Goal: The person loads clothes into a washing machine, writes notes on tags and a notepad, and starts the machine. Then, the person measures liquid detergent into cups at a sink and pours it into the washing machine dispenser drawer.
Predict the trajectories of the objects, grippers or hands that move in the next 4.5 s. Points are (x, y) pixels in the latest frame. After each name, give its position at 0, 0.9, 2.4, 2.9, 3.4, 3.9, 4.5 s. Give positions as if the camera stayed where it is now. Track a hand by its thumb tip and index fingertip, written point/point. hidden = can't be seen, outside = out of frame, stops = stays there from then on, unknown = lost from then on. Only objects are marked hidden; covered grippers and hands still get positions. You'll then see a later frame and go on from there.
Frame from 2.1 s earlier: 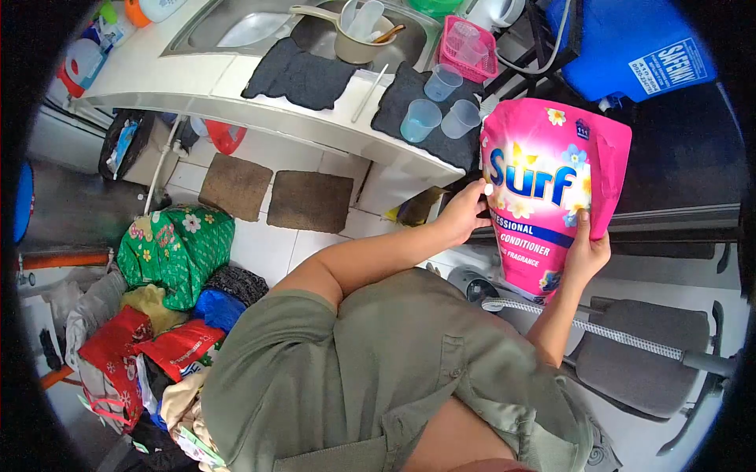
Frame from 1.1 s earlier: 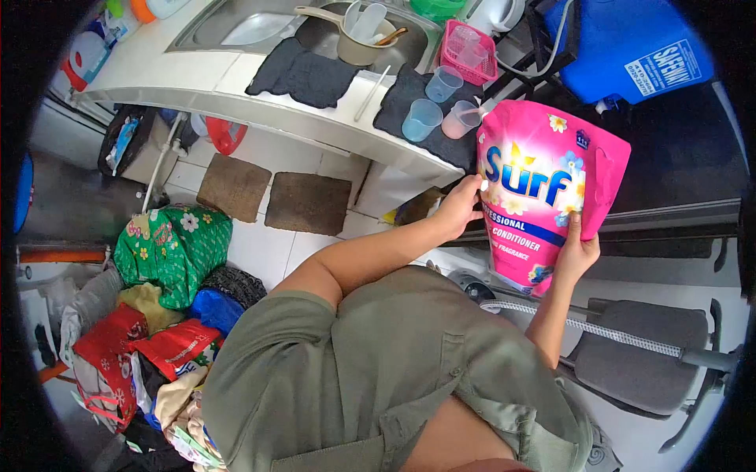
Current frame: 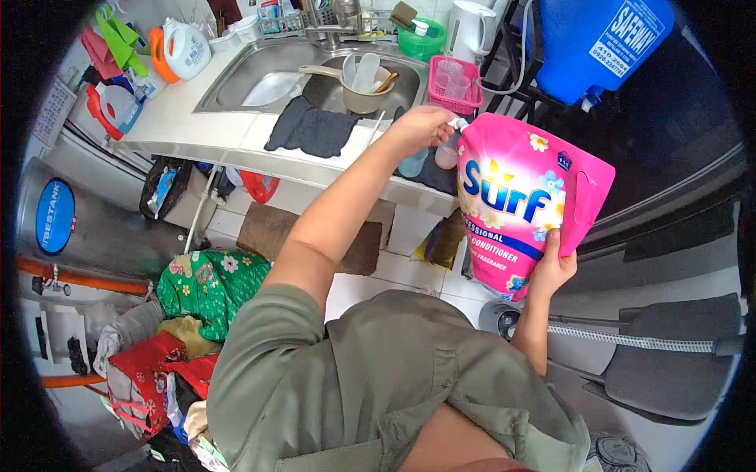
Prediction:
pink Surf conditioner pouch: (524, 203) (506, 205) (381, 227) stops
small white pouch cap: (456, 123) (415, 143) hidden hidden hidden hidden hidden
clear plastic measuring cup: (442, 117) (442, 117) (442, 117) (442, 117) (442, 117) (351, 75) (176, 102)
left hand: (452, 114)/(454, 121) (417, 142)/(421, 142) (299, 326)/(291, 321) (253, 257)/(250, 258) (221, 151)/(221, 141) (198, 125)/(199, 112) (136, 120)/(135, 115)
right hand: (555, 232)/(555, 225) (555, 217)/(553, 214) (372, 232)/(380, 230) (273, 227)/(273, 216) (357, 106)/(373, 87) (347, 69)/(352, 52) (167, 104)/(165, 89)

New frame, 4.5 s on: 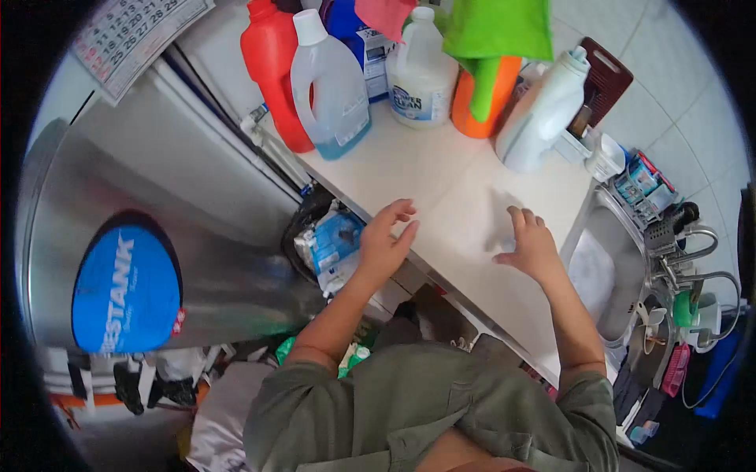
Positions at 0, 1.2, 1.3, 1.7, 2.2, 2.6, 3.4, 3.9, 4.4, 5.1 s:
translucent white detergent jug: (421, 73) (631, 229) (647, 251) (623, 286) (599, 283) (593, 273) (594, 273) (591, 274) (589, 276) (587, 280)
white jug cap: (422, 15) hidden hidden (604, 144) (396, 280) (331, 339) (322, 348) (325, 356) (325, 357) (325, 363)

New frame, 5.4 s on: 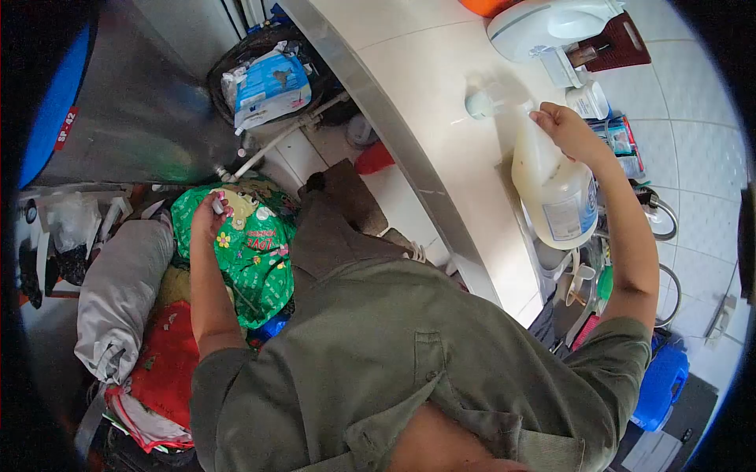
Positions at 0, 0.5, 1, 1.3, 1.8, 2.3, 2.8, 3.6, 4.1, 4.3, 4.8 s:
clear plastic measuring cup: (481, 98) (481, 98) (481, 98) (481, 98) (481, 98) (481, 98) (515, 118) (561, 150) (626, 187) stops
translucent white detergent jug: (553, 179) (553, 177) (586, 159) (603, 86) outside outside outside outside stops
white jug cap: (219, 205) (218, 202) (309, 55) hidden hidden hidden hidden hidden hidden hidden hidden
left hand: (213, 192)/(220, 194) (214, 188)/(220, 192) (304, 51)/(312, 39) unknown
right hand: (533, 116)/(538, 112) (535, 114)/(539, 111) (635, 106)/(629, 124) unknown

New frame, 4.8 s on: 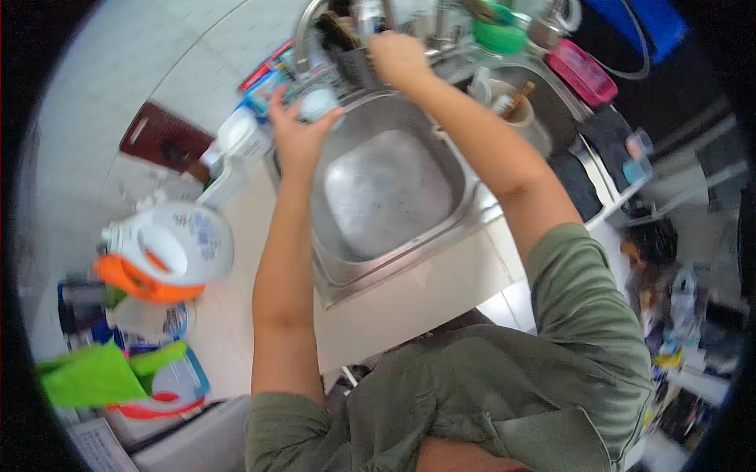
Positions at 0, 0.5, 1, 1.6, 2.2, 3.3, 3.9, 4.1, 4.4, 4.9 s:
clear plastic measuring cup: (318, 103) (376, 171) (418, 182) (402, 176) (402, 176) (395, 181) (397, 165) (402, 160) (419, 160) (444, 157)
white stirring stick: hidden (597, 163) (482, 172) (413, 148) (412, 149) (398, 169) (470, 134) (565, 132) (601, 165) (600, 160)
metal faucet handle: (384, 45) (392, 71) stops
left hand: (342, 112)/(287, 88) (397, 185)/(350, 145) (440, 198)/(397, 159) (428, 198)/(383, 162) (429, 197)/(384, 161) (420, 193)/(375, 160) (420, 177)/(372, 146) (425, 172)/(376, 141) (441, 170)/(393, 142) (458, 169)/(416, 133)
right hand: (381, 56)/(382, 56) (617, 189)/(619, 189) (525, 173)/(521, 162) (411, 155)/(410, 147) (409, 154)/(411, 146) (406, 177)/(404, 168) (512, 116)/(503, 120) (604, 148)/(597, 145) (617, 182)/(618, 180) (616, 192)/(621, 186)

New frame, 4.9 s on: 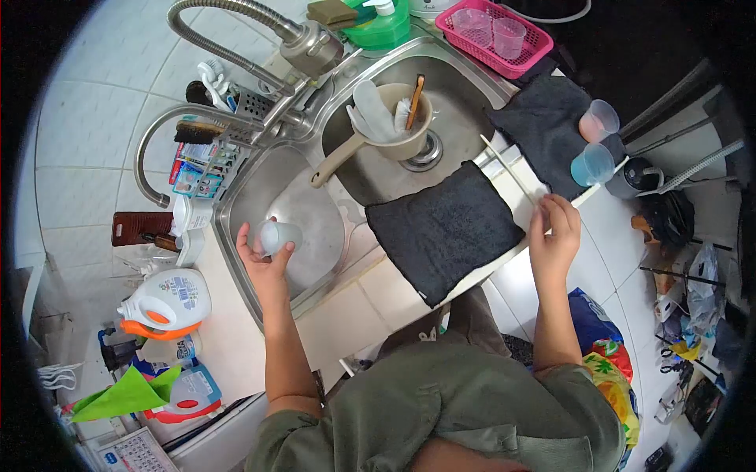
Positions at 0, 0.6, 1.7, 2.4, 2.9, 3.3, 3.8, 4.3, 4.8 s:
clear plastic measuring cup: (278, 237) (537, 342) hidden hidden hidden hidden hidden hidden hidden
left hand: (293, 244)/(251, 223) (527, 370)/(566, 291) (686, 338)/(687, 328) (681, 390)/(681, 377) (661, 468)/(662, 463) unknown
right hand: (541, 213)/(546, 203) (514, 367)/(568, 313) unknown

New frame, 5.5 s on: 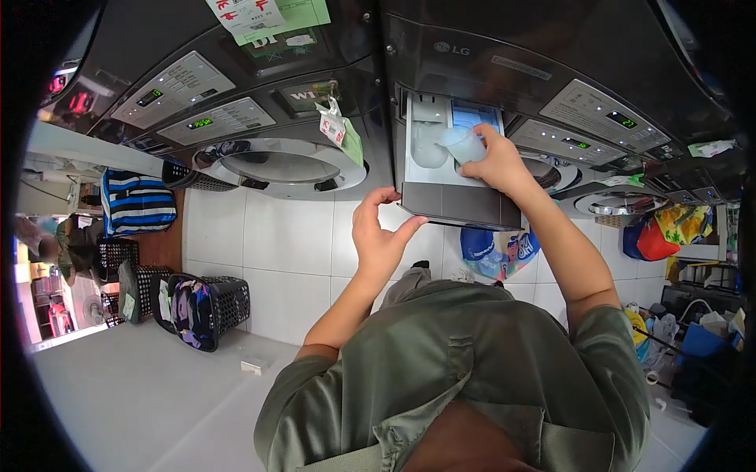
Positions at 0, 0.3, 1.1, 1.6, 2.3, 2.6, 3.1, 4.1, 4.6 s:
clear plastic measuring cup: (461, 144) (460, 145) (432, 144) (433, 140) (454, 134) (457, 131) (513, 120) (690, 324) (701, 314)
washing machine dispenser drawer: (456, 171) (456, 173) (450, 176) (450, 173) (449, 169) (446, 170) (451, 154) (661, 182) (661, 182)
left hand: (420, 218)/(390, 191) (420, 219)/(389, 190) (422, 223)/(384, 190) (425, 222)/(387, 189) (428, 223)/(390, 189) (425, 223)/(390, 188) (432, 199)/(396, 167) (517, 240)/(508, 234) (631, 244)/(625, 238)
right hand: (464, 170)/(473, 135) (462, 167)/(472, 133) (436, 158)/(432, 129) (436, 155)/(436, 124) (452, 150)/(459, 115) (454, 152)/(461, 120) (496, 144)/(520, 109) (688, 321)/(691, 323) (700, 309)/(702, 314)

